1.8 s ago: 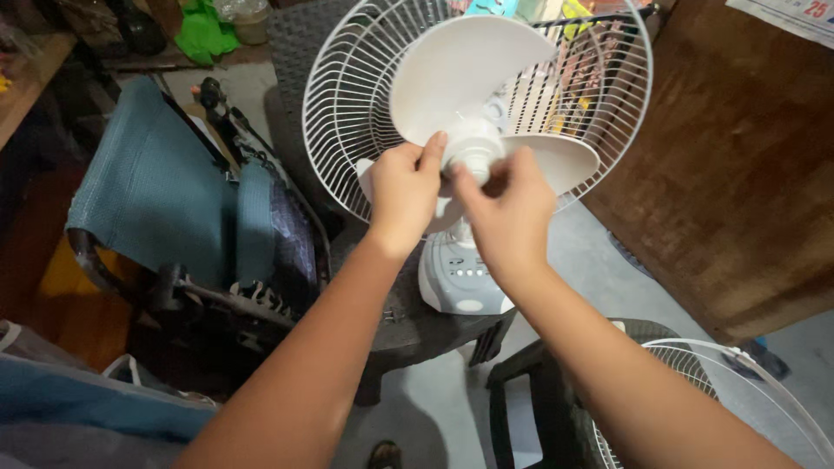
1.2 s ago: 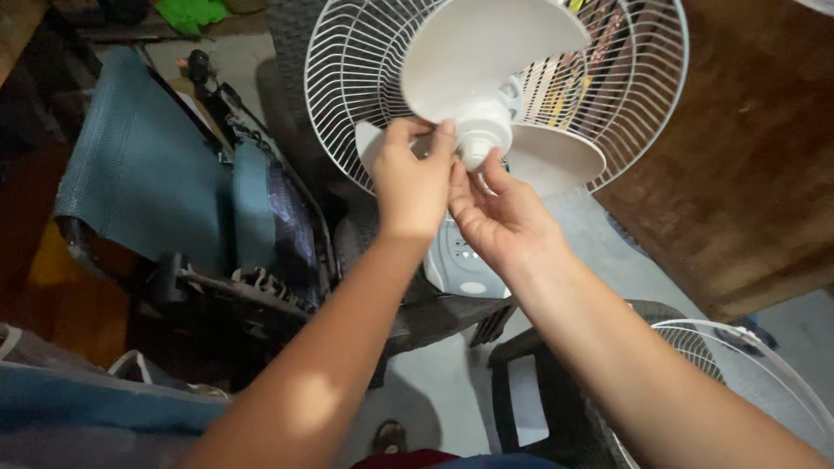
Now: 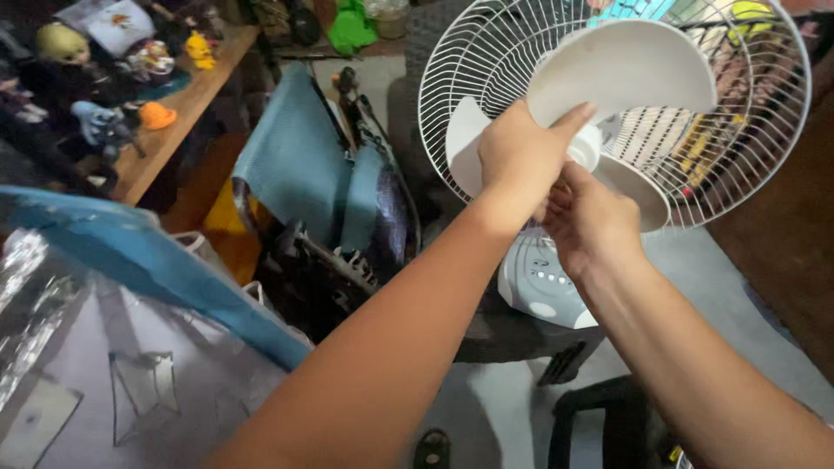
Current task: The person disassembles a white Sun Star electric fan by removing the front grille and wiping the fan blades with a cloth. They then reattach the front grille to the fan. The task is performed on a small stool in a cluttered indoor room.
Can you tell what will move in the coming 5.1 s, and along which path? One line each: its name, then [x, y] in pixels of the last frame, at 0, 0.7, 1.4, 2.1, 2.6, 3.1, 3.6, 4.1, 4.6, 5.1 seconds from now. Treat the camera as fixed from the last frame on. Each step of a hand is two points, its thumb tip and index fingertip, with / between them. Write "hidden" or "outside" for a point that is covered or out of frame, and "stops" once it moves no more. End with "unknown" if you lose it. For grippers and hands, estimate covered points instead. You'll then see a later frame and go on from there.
white fan blade cap nut: [572, 159] [575, 172] [576, 172] [581, 165] [564, 165] [559, 159] [567, 156] [569, 152] [553, 159] [547, 159]
white three-blade fan propeller: [576, 137] [595, 152] [595, 153] [592, 150] [583, 143] [569, 143] [583, 152] [585, 146] [586, 154] [591, 158]
left hand: [586, 110]/[554, 109] [564, 124]/[548, 125] [558, 135]/[548, 153] [553, 136]/[542, 178] [558, 130]/[542, 156] [545, 122]/[530, 141] [600, 147]/[557, 155] [580, 131]/[540, 159] [537, 136]/[540, 160] [532, 143]/[520, 166]
right hand: [570, 159]/[545, 170] [585, 183]/[544, 170] [607, 155]/[577, 165] [581, 148]/[564, 149] [584, 139]/[557, 153] [564, 172]/[533, 182] [627, 159]/[699, 142] [661, 160]/[679, 149] [652, 163]/[659, 154] [651, 166]/[657, 152]

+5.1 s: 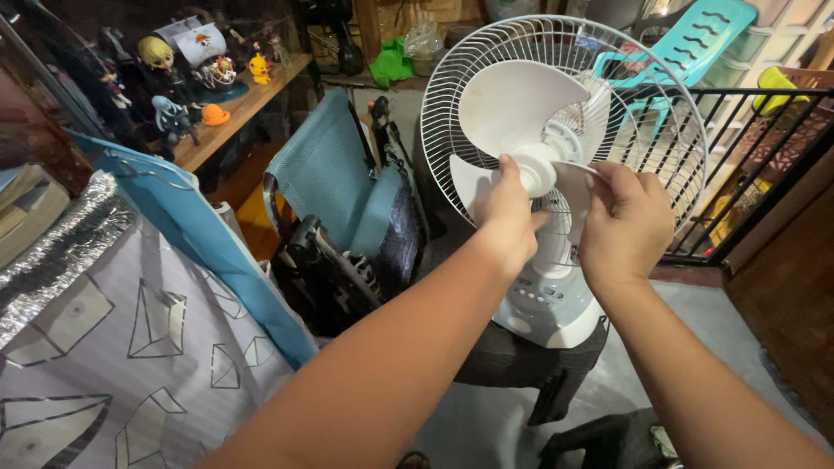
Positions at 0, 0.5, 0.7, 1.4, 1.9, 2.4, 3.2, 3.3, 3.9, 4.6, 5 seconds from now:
white fan blade cap nut: [525, 176] [521, 178] [520, 174] [524, 174] [521, 175] [530, 188] [673, 371] [684, 388] outside hidden hidden
white three-blade fan propeller: [534, 164] [529, 165] [528, 164] [532, 163] [531, 165] [535, 170] [558, 188] [558, 188] [558, 188] [540, 156] [534, 156]
left hand: [510, 160]/[505, 181] [503, 163]/[513, 172] [537, 163]/[522, 171] [505, 161]/[515, 177] [497, 160]/[517, 166] [538, 175]/[530, 180] [653, 338]/[677, 365] [664, 353]/[688, 381] [653, 448]/[654, 455] [558, 154]/[547, 168] [589, 156]/[517, 153]
right hand: [594, 181]/[598, 170] [590, 181]/[594, 170] [591, 180]/[597, 169] [591, 179]/[595, 166] [593, 178]/[594, 164] [593, 179]/[598, 165] [648, 367]/[672, 348] [659, 385]/[686, 368] outside [560, 202]/[580, 176] [637, 221]/[639, 207]

